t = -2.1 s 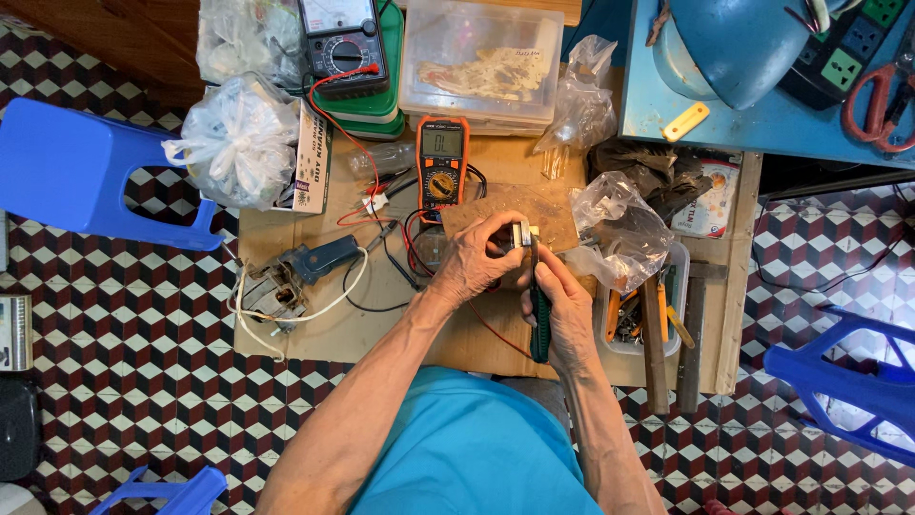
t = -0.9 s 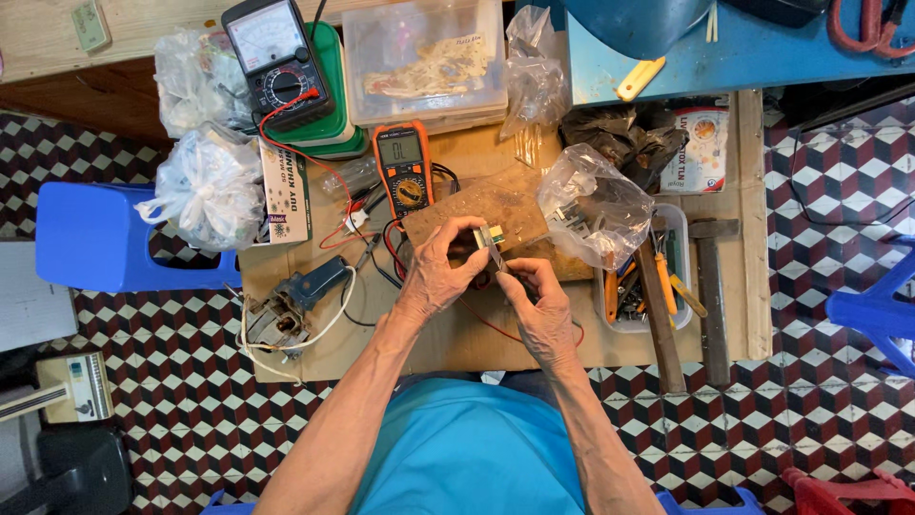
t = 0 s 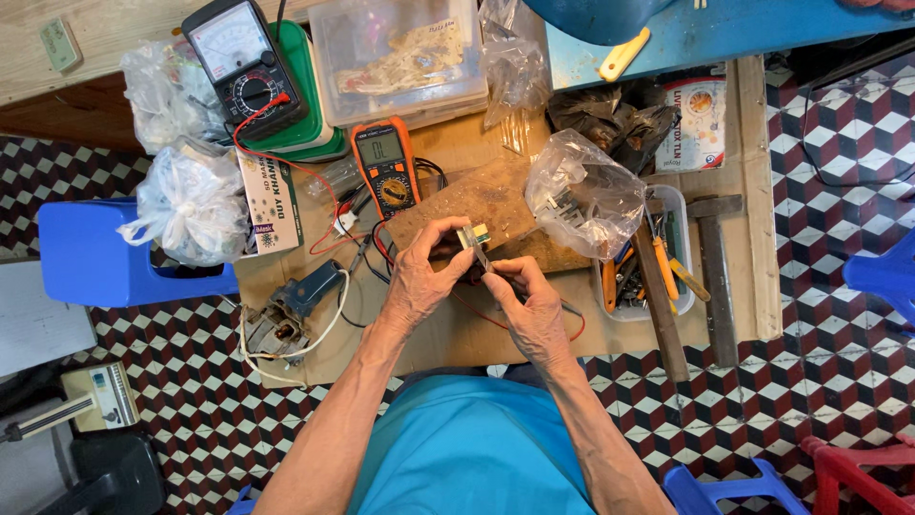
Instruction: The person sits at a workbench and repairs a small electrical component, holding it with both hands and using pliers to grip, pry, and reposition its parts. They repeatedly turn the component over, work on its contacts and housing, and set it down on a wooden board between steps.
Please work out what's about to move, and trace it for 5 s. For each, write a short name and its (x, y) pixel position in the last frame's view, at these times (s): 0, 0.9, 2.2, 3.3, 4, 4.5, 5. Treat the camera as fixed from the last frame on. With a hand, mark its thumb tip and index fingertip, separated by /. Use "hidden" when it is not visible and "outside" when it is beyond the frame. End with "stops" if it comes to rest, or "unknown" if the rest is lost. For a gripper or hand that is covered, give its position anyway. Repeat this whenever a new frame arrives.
green-handled utility knife: (503, 280) (503, 283) (504, 284) (502, 278) (518, 293) (537, 292) (531, 291)
left hand: (471, 253)/(463, 224) (473, 254)/(464, 226) (473, 253)/(462, 227) (473, 253)/(462, 225) (482, 252)/(460, 219) (487, 263)/(470, 231) (484, 269)/(470, 234)
right hand: (489, 281)/(493, 272) (494, 278)/(488, 273) (488, 280)/(495, 269) (491, 277)/(499, 260) (511, 253)/(506, 225) (536, 250)/(526, 229) (533, 251)/(515, 229)

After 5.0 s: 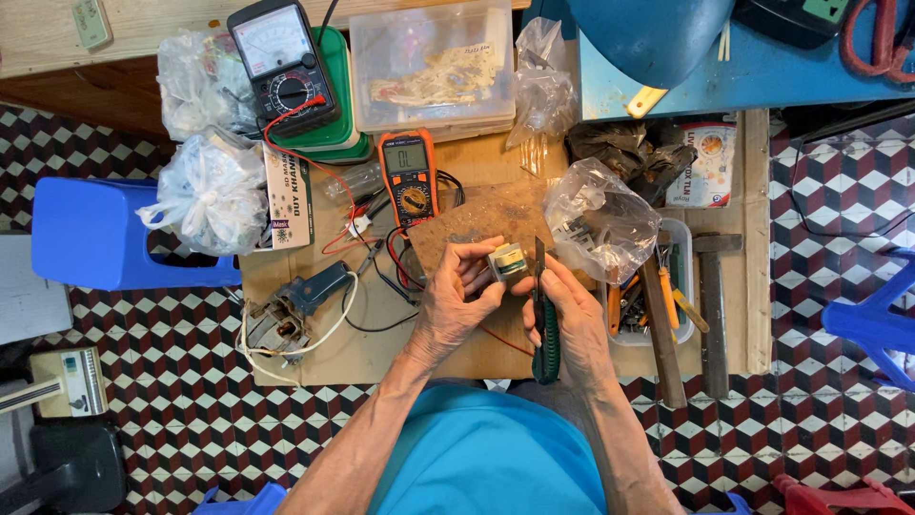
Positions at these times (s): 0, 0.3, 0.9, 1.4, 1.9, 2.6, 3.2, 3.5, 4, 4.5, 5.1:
small transformer with yellow tape: (508, 262) (507, 261) (504, 260) (513, 265) (514, 260) (510, 259) (507, 262) (497, 244) (492, 248) stops
green-handled utility knife: (545, 313) (539, 316) (541, 322) (547, 310) (544, 303) (540, 298) (539, 292) (543, 287) (523, 298) stops
left hand: (501, 288)/(490, 253) (502, 285)/(491, 250) (500, 285)/(488, 252) (505, 294)/(495, 257) (505, 288)/(496, 253) (487, 267)/(493, 250) (488, 278)/(499, 233) (492, 267)/(488, 223) (490, 268)/(483, 228) stops
right hand: (551, 275)/(533, 252) (544, 279)/(522, 258) (559, 280)/(532, 263) (549, 273)/(535, 268) (543, 265)/(530, 266) (538, 264)/(523, 262) (538, 259)/(519, 255) (545, 242)/(528, 232) (519, 254)/(510, 232) stops

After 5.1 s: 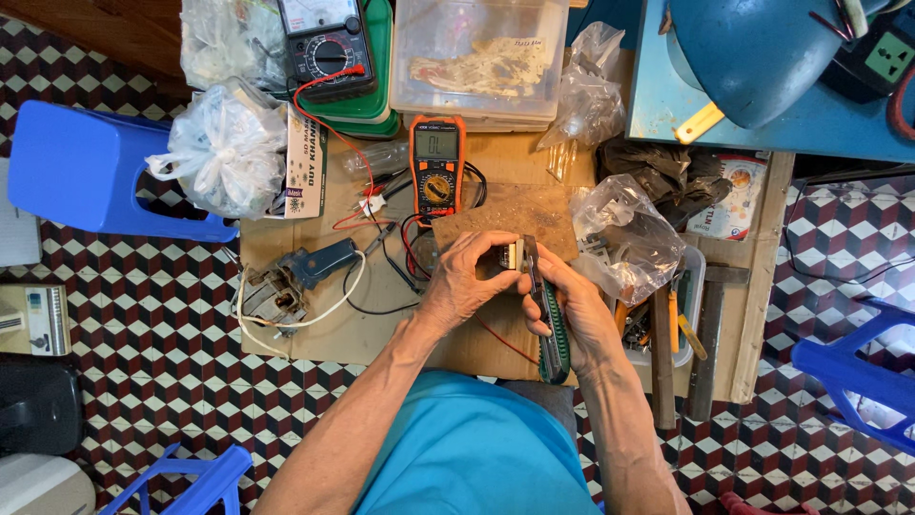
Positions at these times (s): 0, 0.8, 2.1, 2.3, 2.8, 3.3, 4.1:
green-handled utility knife: (546, 310) (545, 310) (550, 312) (546, 313) (549, 309) (647, 330) (573, 330)
right hand: (548, 261)/(527, 240) (547, 263)/(528, 240) (544, 262)/(529, 242) (539, 262)/(531, 241) (540, 260)/(529, 238) (663, 283)/(645, 255) (576, 289)/(567, 259)

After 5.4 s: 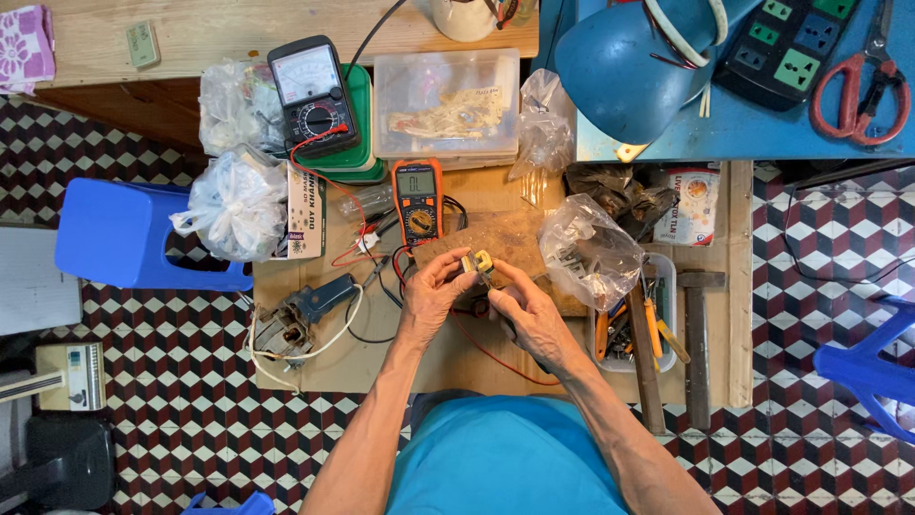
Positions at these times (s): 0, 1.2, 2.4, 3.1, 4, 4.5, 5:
small transformer with yellow tape: (478, 263) (474, 261) (498, 277) (478, 285) (488, 281) (494, 263) (498, 253)
green-handled utility knife: (502, 305) (506, 304) (540, 332) (606, 292) (567, 330) (530, 331) (534, 317)
left hand: (473, 277)/(467, 249) (466, 268)/(467, 247) (480, 260)/(494, 257) (450, 276)/(478, 262) (463, 272)/(481, 258) (479, 264)/(483, 248) (498, 271)/(488, 238)
right hand: (494, 296)/(492, 264) (500, 298)/(494, 259) (533, 309)/(517, 283) (602, 251)/(597, 230) (562, 294)/(551, 262) (520, 292)/(508, 261) (525, 282)/(511, 258)

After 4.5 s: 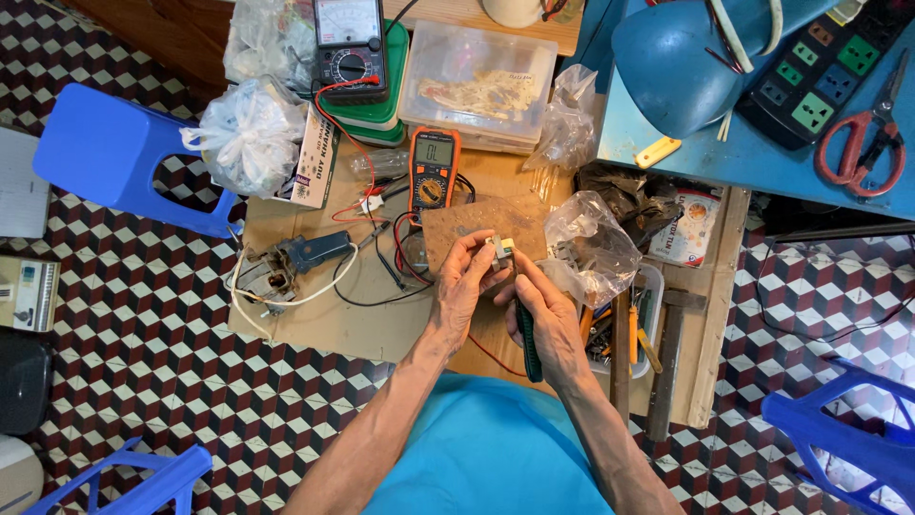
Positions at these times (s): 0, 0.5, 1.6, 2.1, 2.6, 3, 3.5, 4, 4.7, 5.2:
green-handled utility knife: (525, 320) (528, 309) (525, 306) (520, 306) (519, 299) (536, 314) (537, 325) (525, 310) (614, 305) (527, 326)
left hand: (487, 248)/(491, 235) (502, 260)/(498, 226) (504, 260)/(495, 230) (500, 262)/(494, 233) (500, 260)/(491, 231) (505, 271)/(496, 245) (507, 274)/(504, 248) (506, 271)/(494, 247) (483, 257)/(490, 237) (490, 267)/(508, 240)
right hand: (523, 280)/(515, 251) (527, 273)/(516, 250) (524, 275)/(514, 252) (516, 282)/(511, 256) (518, 278)/(512, 257) (529, 289)/(519, 263) (530, 295)/(519, 266) (523, 293)/(512, 265) (619, 264)/(613, 243) (526, 313)/(537, 260)

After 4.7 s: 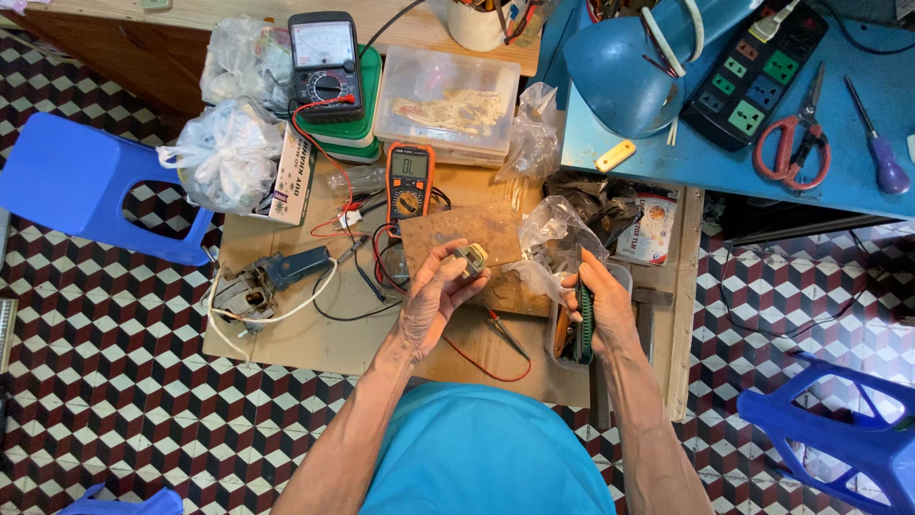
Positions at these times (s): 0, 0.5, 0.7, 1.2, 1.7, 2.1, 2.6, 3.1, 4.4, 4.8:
small transformer with yellow tape: (470, 260) (484, 265) (482, 266) (483, 270) (487, 278) (478, 271) (479, 269) (480, 266) (481, 253) (477, 257)
green-handled utility knife: (585, 305) (503, 324) (498, 322) (509, 312) (510, 310) (498, 322) (499, 327) (500, 324) (497, 293) (489, 296)
left hand: (459, 261)/(464, 243) (465, 269)/(481, 245) (463, 271)/(479, 246) (467, 272)/(480, 249) (467, 268)/(495, 283) (455, 263)/(480, 271) (456, 265)/(482, 265) (457, 262)/(481, 259) (461, 243)/(485, 250) (454, 243)/(476, 259)
right hand: (587, 265)/(580, 247) (501, 310)/(509, 261) (493, 307)/(500, 259) (491, 312)/(498, 264) (488, 308)/(497, 266) (493, 307)/(494, 268) (490, 309)/(496, 265) (492, 305)/(495, 264) (482, 290)/(496, 254) (482, 290)/(489, 257)

